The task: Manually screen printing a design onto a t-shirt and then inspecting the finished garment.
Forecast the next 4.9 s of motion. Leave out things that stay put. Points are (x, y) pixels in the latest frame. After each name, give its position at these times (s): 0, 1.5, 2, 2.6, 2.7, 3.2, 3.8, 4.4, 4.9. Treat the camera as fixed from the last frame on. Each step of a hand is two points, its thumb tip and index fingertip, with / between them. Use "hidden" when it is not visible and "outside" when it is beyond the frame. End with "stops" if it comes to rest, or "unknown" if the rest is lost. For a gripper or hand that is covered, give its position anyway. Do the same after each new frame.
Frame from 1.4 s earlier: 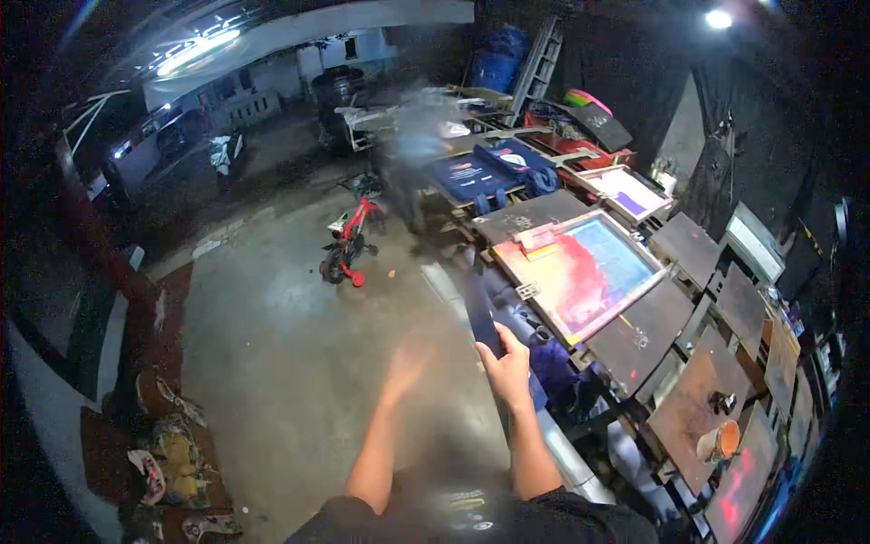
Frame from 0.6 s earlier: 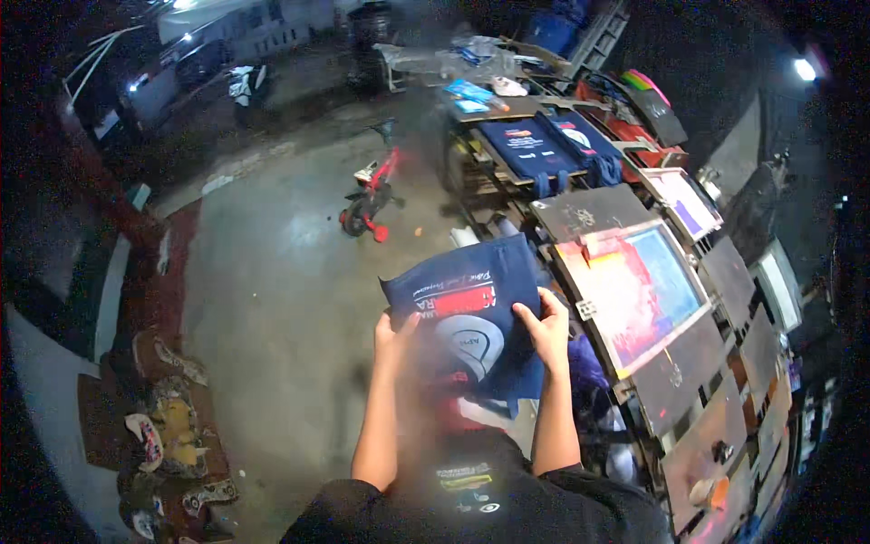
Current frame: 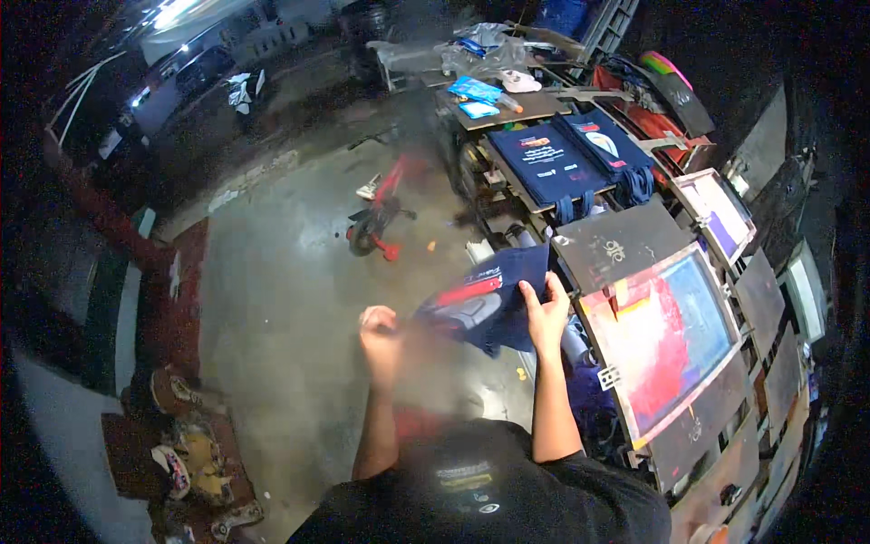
navy printed tote bag: (483, 302) (485, 195) (531, 161) (549, 134) (548, 134) (544, 166) (547, 153) (554, 148) (548, 165)
left hand: (409, 322)/(394, 326) (438, 189)/(422, 194) (490, 166)/(485, 174) (515, 150)/(513, 167) (516, 155)/(513, 172) (512, 173)/(510, 185) (547, 139)/(548, 145) (517, 146)/(509, 152) (506, 163)/(495, 167)
right hand: (524, 284)/(532, 277) (546, 194)/(554, 193) (585, 154)/(588, 155) (583, 111)/(586, 108) (573, 100)/(576, 97) (541, 158)/(555, 157) (559, 190)/(564, 188) (549, 180)/(554, 171) (532, 197)/(536, 194)

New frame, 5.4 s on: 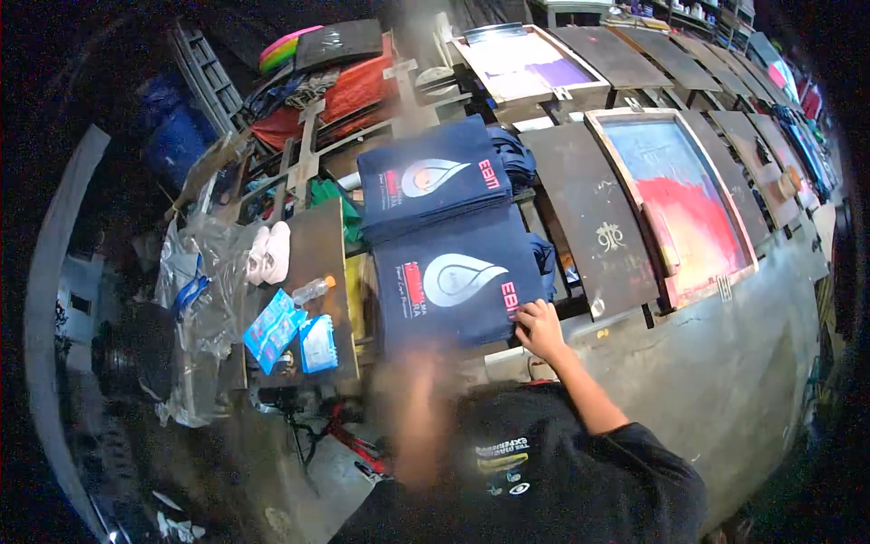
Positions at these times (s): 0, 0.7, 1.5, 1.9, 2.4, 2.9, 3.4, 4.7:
navy printed tote bag: (457, 280) (476, 284) (456, 300) (463, 311) (459, 312) (451, 304) (469, 279) (445, 243)
left hand: (431, 343)/(433, 353) (462, 353)/(460, 338) (460, 355)/(459, 333) (453, 353)/(455, 336) (453, 356)/(455, 336) (465, 356)/(456, 331) (470, 356)/(465, 331) (631, 383)/(636, 338)
right hand: (518, 331)/(519, 322) (526, 335)/(520, 323) (452, 240)/(461, 230) (452, 237)/(461, 231) (430, 288)/(428, 257) (443, 295)/(446, 265) (451, 291)/(454, 262) (599, 374)/(626, 345)

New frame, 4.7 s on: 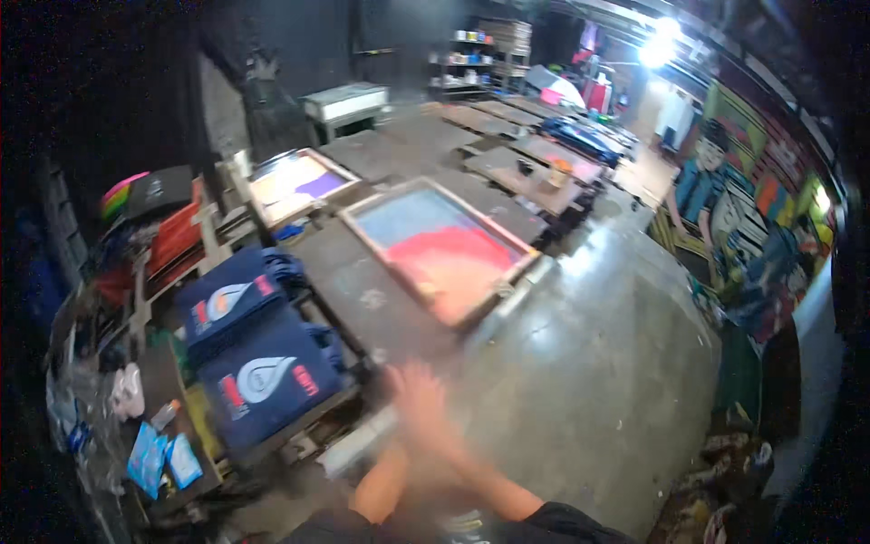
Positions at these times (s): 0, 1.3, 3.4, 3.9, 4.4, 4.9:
left hand: (403, 382)/(404, 354) (639, 276)/(660, 287) (658, 232)/(668, 215) (660, 181)/(655, 182) (678, 179)/(679, 183) (666, 178)/(662, 182)
right hand: (394, 397)/(408, 366) (644, 311)/(661, 308) (679, 208)/(673, 213) (660, 193)/(660, 190) (688, 193)/(681, 195) (669, 186)/(666, 190)

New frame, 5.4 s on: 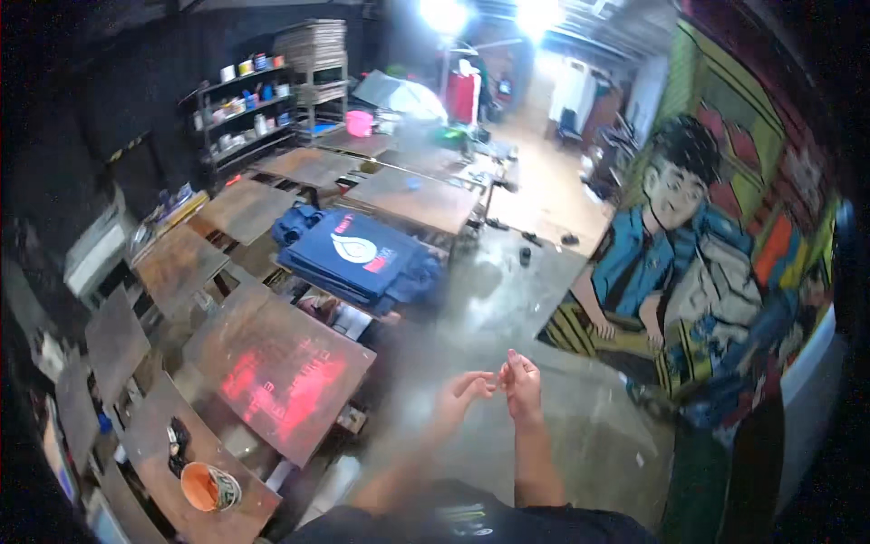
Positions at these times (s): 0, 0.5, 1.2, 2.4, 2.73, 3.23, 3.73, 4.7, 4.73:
navy printed tote bag: (353, 249) (353, 249) (359, 243) (348, 251) (345, 252) (340, 262) (336, 266) (337, 258) (338, 257)
left hand: (482, 381)/(492, 380) (378, 313)/(380, 329) (392, 290)/(380, 281) (346, 265)/(339, 270) (335, 279)/(328, 288) (329, 287)/(327, 297) (324, 291)/(325, 302) (316, 270)/(319, 275) (317, 269)/(319, 274)
right hand: (513, 351)/(508, 368) (412, 300)/(413, 312) (410, 247)/(413, 253) (395, 239)/(391, 229) (395, 223)/(395, 216) (392, 250)/(391, 248) (389, 262)/(391, 263) stops

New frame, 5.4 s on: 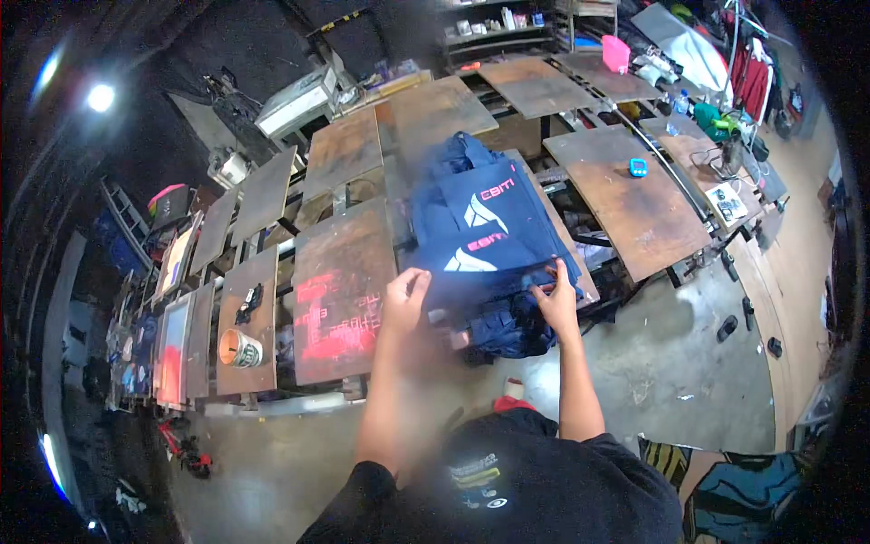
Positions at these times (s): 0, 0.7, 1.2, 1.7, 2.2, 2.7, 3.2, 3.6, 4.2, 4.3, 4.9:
navy printed tote bag: (487, 261) (381, 425) (367, 442) (418, 410) (395, 379) (377, 323) (387, 308) (346, 328) (311, 386) (307, 395) (280, 377)
left hand: (426, 274)/(428, 279) (329, 446)/(330, 446) (287, 519)/(313, 495) (361, 442)/(382, 430) (349, 412)/(357, 398) (340, 374)/(323, 356) (287, 375)/(311, 356) (317, 389)/(318, 374) (284, 424)/(279, 410) (280, 424)/(274, 410) (289, 451)/(295, 435)
right hand: (535, 289)/(551, 258) (456, 407)/(458, 402) (406, 414)/(402, 406) (484, 412)/(476, 422) (492, 348)/(488, 363) (475, 289)/(453, 285) (434, 258)/(447, 269) (377, 279)/(374, 287) (353, 327)/(352, 322) (346, 342)/(346, 336) (285, 366)/(286, 360)

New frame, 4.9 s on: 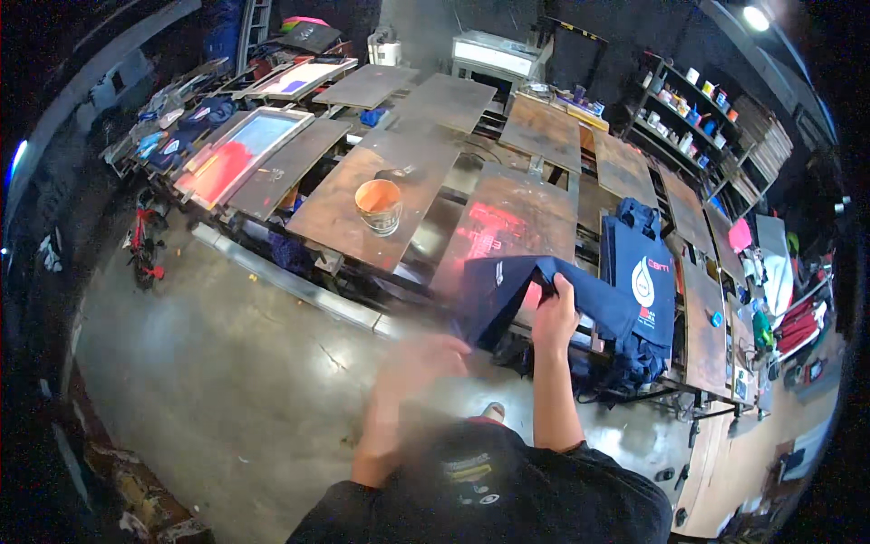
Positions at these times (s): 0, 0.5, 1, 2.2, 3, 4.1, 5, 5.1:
navy printed tote bag: (523, 283) (471, 320) (477, 345) (547, 321) (514, 243) (491, 257) stops
left hand: (456, 362)/(465, 346) (456, 313)/(454, 296) (444, 321)/(460, 313) (516, 325)/(503, 301) (466, 251)/(456, 222) (437, 286)/(429, 283) stops
right hand: (554, 279)/(554, 275) (481, 346)/(483, 318) (536, 334)/(512, 340) (580, 324)/(575, 308) (538, 298)/(545, 290) (522, 319)/(531, 313) stops

